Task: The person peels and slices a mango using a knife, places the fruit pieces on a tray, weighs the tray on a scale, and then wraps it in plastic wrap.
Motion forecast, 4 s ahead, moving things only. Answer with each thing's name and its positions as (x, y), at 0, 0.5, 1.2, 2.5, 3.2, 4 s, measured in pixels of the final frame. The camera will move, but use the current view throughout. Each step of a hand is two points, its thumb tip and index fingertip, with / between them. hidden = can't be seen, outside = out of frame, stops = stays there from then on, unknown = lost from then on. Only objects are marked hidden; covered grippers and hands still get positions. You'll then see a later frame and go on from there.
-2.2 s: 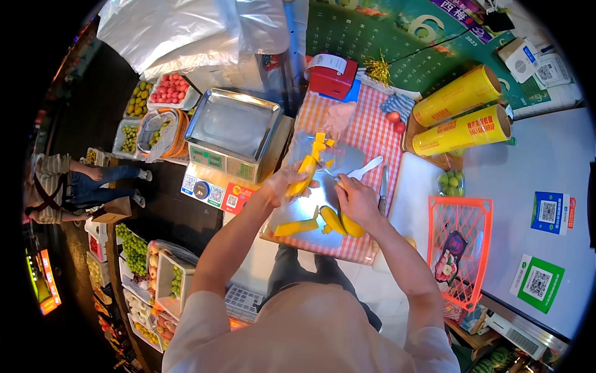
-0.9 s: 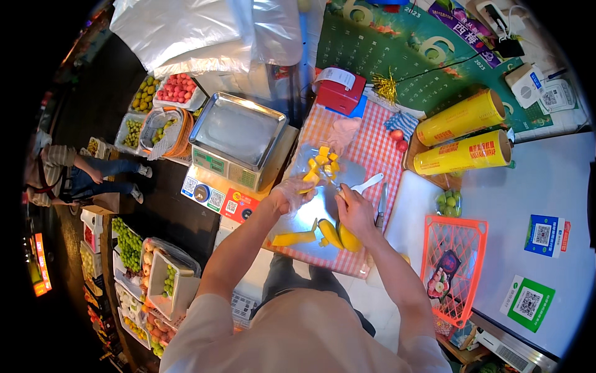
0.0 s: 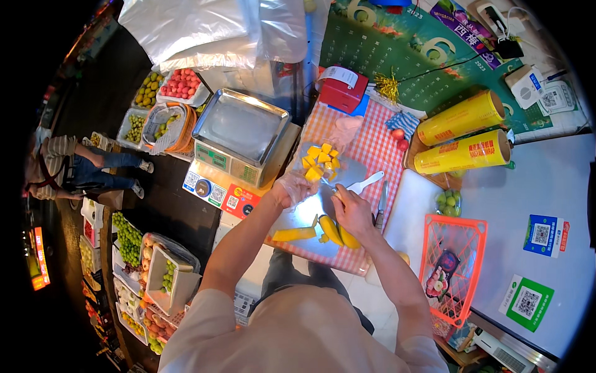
kitchen knife: (332, 186) (332, 189) (340, 250) (325, 252) (324, 252) (286, 341)
wide strip of mango peel: (294, 234) (294, 234) (301, 232) (308, 229) (310, 235) hidden
small mango peel scrap: (324, 238) (324, 238) (324, 238) (324, 238) (313, 253) hidden
left hand: (310, 181)/(319, 168) (313, 172)/(323, 166) (303, 229)/(294, 222) (306, 222)/(302, 219) (314, 230)/(305, 226) (292, 358)/(289, 361)
right hand: (335, 198)/(339, 186) (336, 199)/(340, 189) (344, 265)/(348, 255) (330, 264)/(329, 272) (331, 262)/(329, 270) (295, 341)/(300, 340)

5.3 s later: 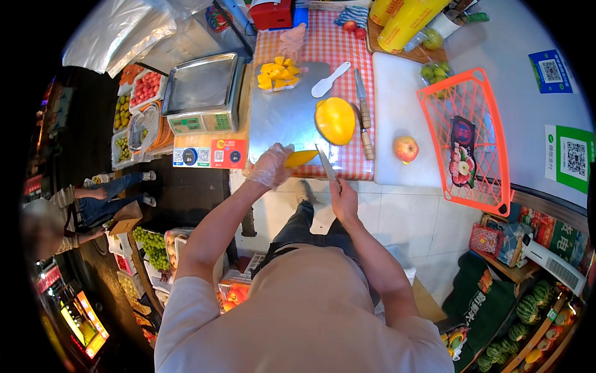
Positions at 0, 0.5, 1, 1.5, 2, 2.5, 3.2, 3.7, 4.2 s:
kitchen knife: (329, 169) (320, 173) (321, 165) (315, 172) (305, 182) (294, 174) (278, 158) (299, 134) (306, 132)
long mango wedge: (298, 159) (299, 159) (311, 152) (308, 152) (310, 152) (279, 132) (265, 141) (286, 151) (260, 150)
left hand: (293, 168)/(291, 149) (293, 171)/(291, 151) (305, 161)/(303, 145) (292, 163)/(295, 149) (308, 156)/(305, 141) (282, 135)/(276, 128) (247, 122)/(269, 122) (266, 130)/(284, 123) (252, 135)/(273, 130)
right hand: (333, 181)/(334, 180) (324, 179)/(320, 191) (325, 174)/(321, 183) (316, 178)/(312, 187) (308, 179)/(304, 187) (299, 184)/(294, 192) (313, 159)/(302, 139) (325, 141)/(319, 120) (317, 141)/(328, 152)

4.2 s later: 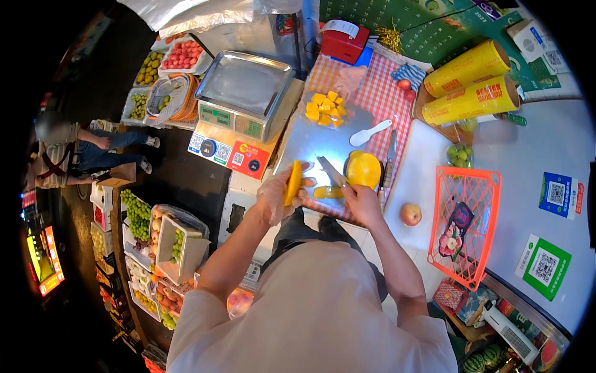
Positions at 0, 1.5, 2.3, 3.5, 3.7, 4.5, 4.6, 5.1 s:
kitchen knife: (335, 175) (333, 134) (342, 124) (333, 213) (329, 209) (291, 294) (295, 259) (388, 146)
long mango wedge: (293, 182) (315, 121) hidden hidden hidden hidden hidden hidden
left hand: (290, 164)/(310, 166) (312, 110)/(323, 113) (310, 93)/(339, 99) (334, 190)/(332, 180) (324, 195)/(320, 190) (296, 315)/(290, 315) (293, 291)/(287, 290) (361, 170)/(339, 160)
right hand: (344, 188)/(348, 200) (335, 145)/(341, 141) (343, 137)/(350, 138) (343, 216)/(337, 222) (333, 215)/(330, 222) (303, 290)/(312, 289) (311, 265)/(317, 267) (381, 156)/(375, 159)

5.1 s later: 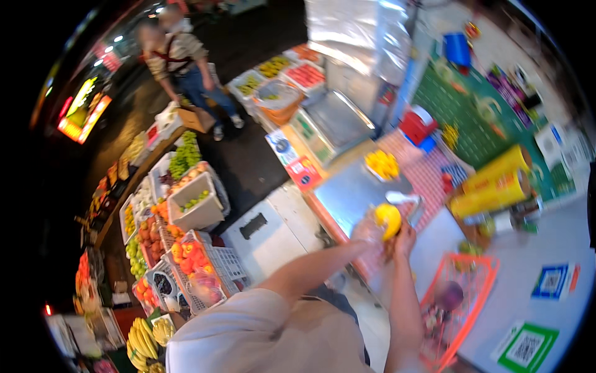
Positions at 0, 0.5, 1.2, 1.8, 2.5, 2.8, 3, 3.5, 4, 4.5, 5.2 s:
kitchen knife: (413, 214) (371, 206) (362, 208) (356, 209) (346, 215) (347, 213) (346, 214) (344, 215) (341, 212) (342, 220) (327, 225)
large cut mango: (386, 221) (356, 197) (354, 195) (356, 194) (355, 194) (356, 192) (356, 193) (356, 193) (355, 190) (356, 194) (359, 193)
left hand: (383, 223)/(370, 208) (357, 194)/(352, 184) (346, 194)/(351, 178) (350, 192)/(353, 179) (348, 190)/(348, 178) (347, 192)/(350, 178) (348, 195)/(351, 180) (347, 193)/(350, 179) (345, 190)/(347, 176) (346, 190)/(347, 174) (356, 210)/(361, 177)
right hand: (404, 220)/(398, 221) (367, 216)/(362, 219) (356, 221)/(354, 227) (353, 214)/(354, 219) (343, 217)/(342, 220) (344, 214)/(343, 218) (344, 215)/(343, 219) (342, 216)/(342, 220) (338, 215)/(339, 218) (338, 219)/(340, 221) (325, 230)/(330, 231)

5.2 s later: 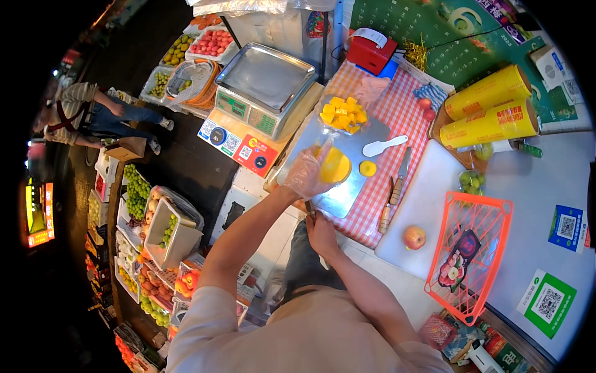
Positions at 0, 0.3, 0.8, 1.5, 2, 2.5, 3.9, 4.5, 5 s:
kitchen knife: (308, 207) (312, 207) (335, 222) (366, 204) (358, 174) (348, 162) (333, 180) (319, 176) (354, 153)
large cut mango: (332, 165) (337, 164) (336, 168) (307, 143) (317, 163) (316, 176) (316, 168) (330, 156) (337, 155)
thin green mango peel strip: hidden hidden hidden hidden hidden hidden (331, 172) (341, 167) (369, 164)
left hand: (336, 184)/(327, 142) (339, 181)/(339, 140) (335, 185)/(332, 142) (295, 131)/(322, 128) (315, 151)/(321, 150) (313, 164)/(320, 163) (309, 156)/(315, 157) (321, 144)/(332, 144) (320, 138)/(337, 137)
right hand: (308, 215)/(314, 212) (311, 215)/(317, 214) (337, 242)/(341, 238) (360, 226)/(363, 222) (363, 177)/(355, 181) (363, 180)/(352, 186) (343, 200)/(341, 194) (336, 198)/(339, 186) (367, 175)/(368, 175)

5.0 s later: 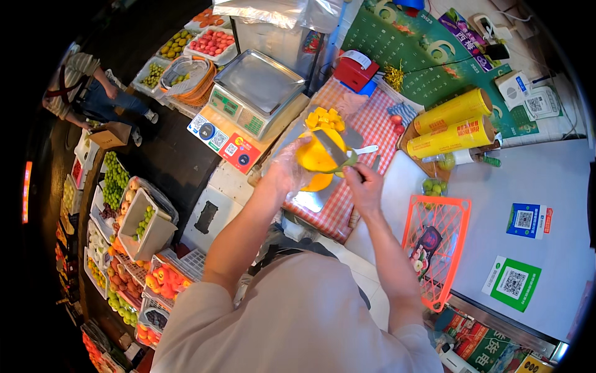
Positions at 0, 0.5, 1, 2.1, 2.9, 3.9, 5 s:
kitchen knife: (334, 151) (343, 147) (342, 154) (326, 160) (311, 153) (322, 138) (256, 272)
large cut mango: (320, 151) (317, 166) (319, 169) (318, 165) (320, 140) (297, 137) (181, 338)
thin green mango peel strip: (346, 160) (343, 164) (342, 167) (329, 170) (323, 159) (317, 153) hidden
left hand: (309, 135)/(322, 137) (316, 158)/(323, 157) (316, 161)/(319, 164) (312, 157)/(315, 159) (314, 137)/(322, 139) (292, 128)/(296, 128) (177, 346)/(169, 333)
right hand: (344, 169)/(344, 170) (355, 165)/(347, 174) (351, 172)/(345, 182) (335, 178)/(334, 182) (317, 169)/(326, 162) (328, 153)/(325, 160) (259, 268)/(260, 274)

